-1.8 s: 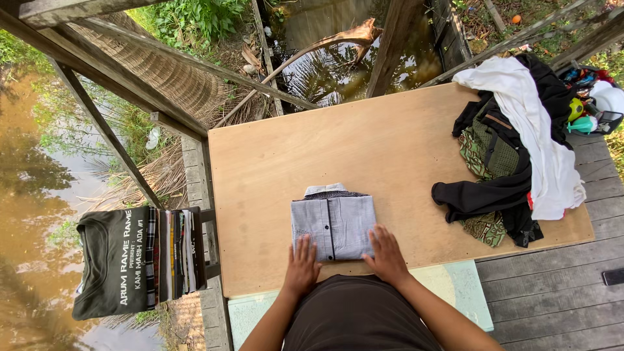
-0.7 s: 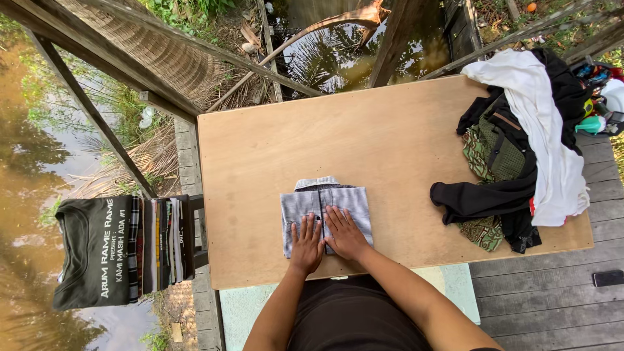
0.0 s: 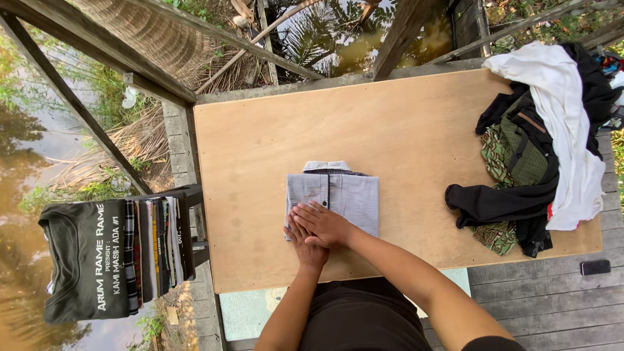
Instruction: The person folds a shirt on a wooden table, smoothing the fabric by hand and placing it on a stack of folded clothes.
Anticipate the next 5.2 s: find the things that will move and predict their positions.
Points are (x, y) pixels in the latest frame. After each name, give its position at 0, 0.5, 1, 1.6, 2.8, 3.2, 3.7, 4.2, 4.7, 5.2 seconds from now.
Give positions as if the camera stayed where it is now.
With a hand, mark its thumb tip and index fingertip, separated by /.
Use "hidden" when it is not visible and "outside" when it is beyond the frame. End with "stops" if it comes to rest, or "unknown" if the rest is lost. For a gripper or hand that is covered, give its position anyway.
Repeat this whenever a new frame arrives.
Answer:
grey patterned collared shirt: (333, 202) (333, 202) (333, 202) (333, 202) (333, 202) (321, 209) (282, 222) (334, 217) (335, 218) (334, 225)
left hand: (321, 229)/(302, 212) (327, 226)/(293, 214) (342, 245)/(333, 220) (357, 260)/(342, 225) (302, 231)/(283, 218) (288, 224)/(284, 228) (258, 233)/(261, 219) (367, 270)/(360, 248) (299, 242)/(289, 231) (298, 228)/(290, 225)
right hand: (306, 242)/(296, 215) (292, 207)/(288, 181) (320, 224)/(322, 195) (324, 209)/(325, 183) (371, 238)/(383, 214) (381, 250)/(393, 231) (376, 238)/(381, 222) (390, 236)/(395, 225) (374, 239)/(378, 230) (377, 236)/(380, 231)

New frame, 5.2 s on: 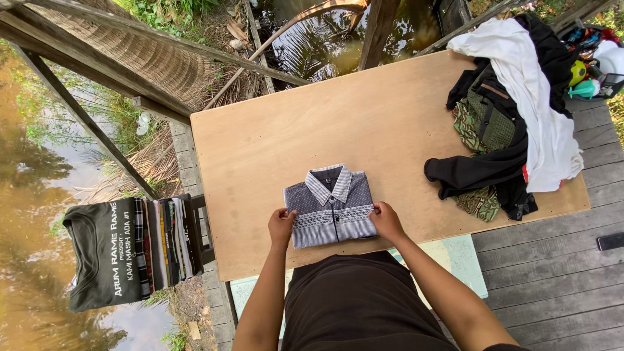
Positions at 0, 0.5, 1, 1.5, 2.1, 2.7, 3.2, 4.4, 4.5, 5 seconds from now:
grey patterned collared shirt: (330, 207) (327, 207) (326, 203) (326, 203) (328, 196) (326, 209) (319, 218) (201, 227) (170, 228) (104, 236)
left hand: (295, 210)/(289, 210) (288, 199)/(288, 204) (291, 205)/(278, 195) (327, 231)/(309, 206) (304, 195)/(293, 181) (294, 223)/(290, 225) (286, 221)/(289, 227) (189, 265)/(191, 252) (163, 269)/(163, 257) (109, 279)/(110, 268)
right hand: (369, 212)/(372, 207) (365, 196)/(368, 194) (360, 197)/(369, 180) (340, 223)/(344, 196) (352, 190)/(358, 169) (363, 205)/(370, 206) (356, 208)/(356, 208) (230, 180)/(226, 176) (200, 179)/(195, 176) (124, 183)/(120, 179)

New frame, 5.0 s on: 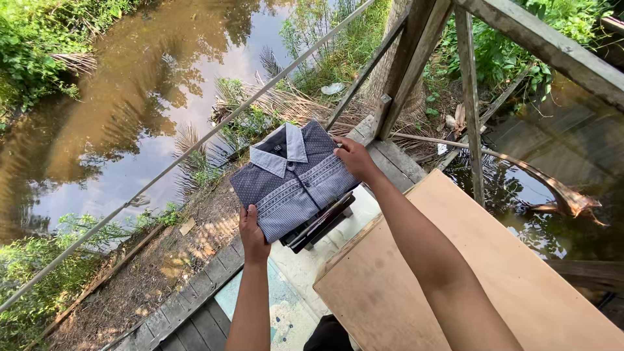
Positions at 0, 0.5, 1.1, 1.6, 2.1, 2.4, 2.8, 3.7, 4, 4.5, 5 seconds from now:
grey patterned collared shirt: (295, 181) (291, 176) (301, 197) stops
left hand: (253, 207)/(259, 196) (262, 205)/(256, 199) (312, 217)/(288, 202) (310, 223)/(285, 209) (369, 293)/(366, 275) (385, 319)/(400, 305) (374, 346)/(390, 306) outside outside outside outside
right hand: (337, 152)/(333, 142) (335, 153)/(333, 145) (303, 205)/(315, 177) (317, 209)/(322, 184) (410, 305)/(431, 288) outside outside outside outside outside outside

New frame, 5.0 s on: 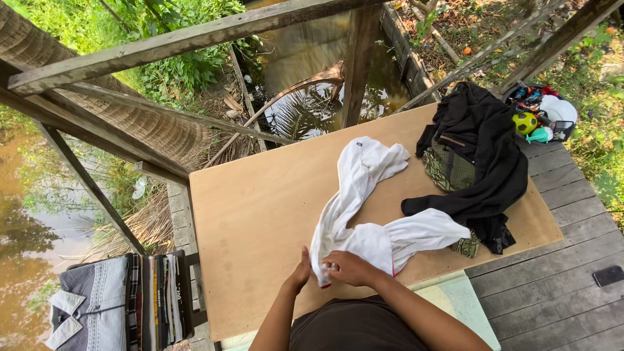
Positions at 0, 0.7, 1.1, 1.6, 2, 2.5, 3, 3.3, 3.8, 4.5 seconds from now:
white hooded shirt with red stripe: (356, 224) (330, 227) (317, 227) (310, 232) (314, 241) (306, 259) (322, 251) (337, 271) (312, 205) (304, 189)
left hand: (308, 246)/(322, 254) (279, 249)/(283, 241) (257, 259)/(249, 257) (304, 247)/(309, 249) (319, 287)/(337, 268) (266, 281)/(276, 248) (262, 273)/(262, 263) (288, 339)/(288, 322) (227, 196)/(227, 191) (250, 278)/(237, 270)
right hand: (330, 275)/(325, 265) (372, 238)/(368, 231) (397, 235)/(401, 237) (330, 294)/(331, 289) (350, 252)/(332, 241) (358, 245)/(364, 234) (409, 268)/(404, 264) (432, 319)/(432, 307) (369, 168)/(366, 161) (398, 217)/(400, 208)

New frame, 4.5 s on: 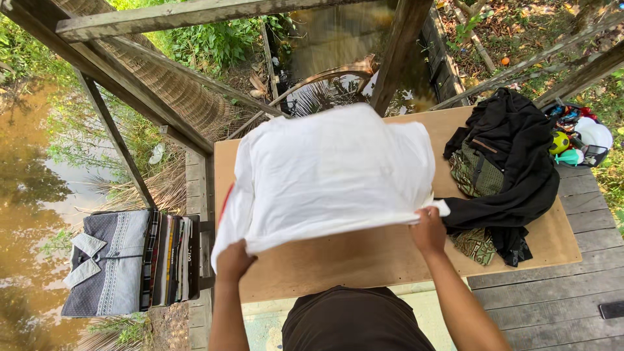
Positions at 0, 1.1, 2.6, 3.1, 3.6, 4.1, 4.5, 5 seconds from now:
white hooded shirt with red stripe: (327, 177) (333, 199) (348, 193) (352, 196) (329, 202) (334, 204) (335, 203) (330, 209)
left hand: (257, 258)/(245, 249) (277, 255)/(253, 253) (310, 230)/(311, 222) (302, 192)/(308, 191) (213, 231)/(213, 237) (320, 289)/(310, 261) (257, 263)/(267, 259) (247, 233)/(260, 237)
right hand: (413, 221)/(416, 212) (442, 227)/(440, 207) (338, 227)/(332, 225) (337, 247)/(329, 252) (346, 245)/(346, 243) (422, 246)/(420, 235) (417, 245)/(420, 247) (394, 231)/(391, 227)

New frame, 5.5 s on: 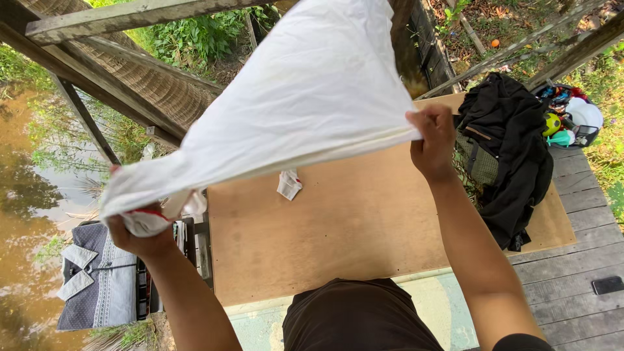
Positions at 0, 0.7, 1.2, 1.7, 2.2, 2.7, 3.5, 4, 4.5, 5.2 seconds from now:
white hooded shirt with red stripe: (297, 102) (318, 188) (323, 193) (319, 197) (322, 207) (329, 218) (329, 218) (321, 221) (313, 194) (321, 211)
left hand: (131, 198)/(141, 181) (262, 314)/(258, 309) (272, 290)/(265, 296) (256, 247)/(251, 262) (246, 274)/(242, 286) (268, 259)/(247, 257) (302, 210)/(277, 204) (305, 213)/(281, 206) stops
right hand: (421, 123)/(409, 114) (421, 239)/(419, 233) (435, 239)/(442, 228) (424, 232)/(433, 232) (436, 235)/(444, 236) (431, 234)/(442, 225) (401, 158)/(409, 142) (296, 148)/(301, 143) (287, 93)/(281, 86) (328, 173)/(329, 157)

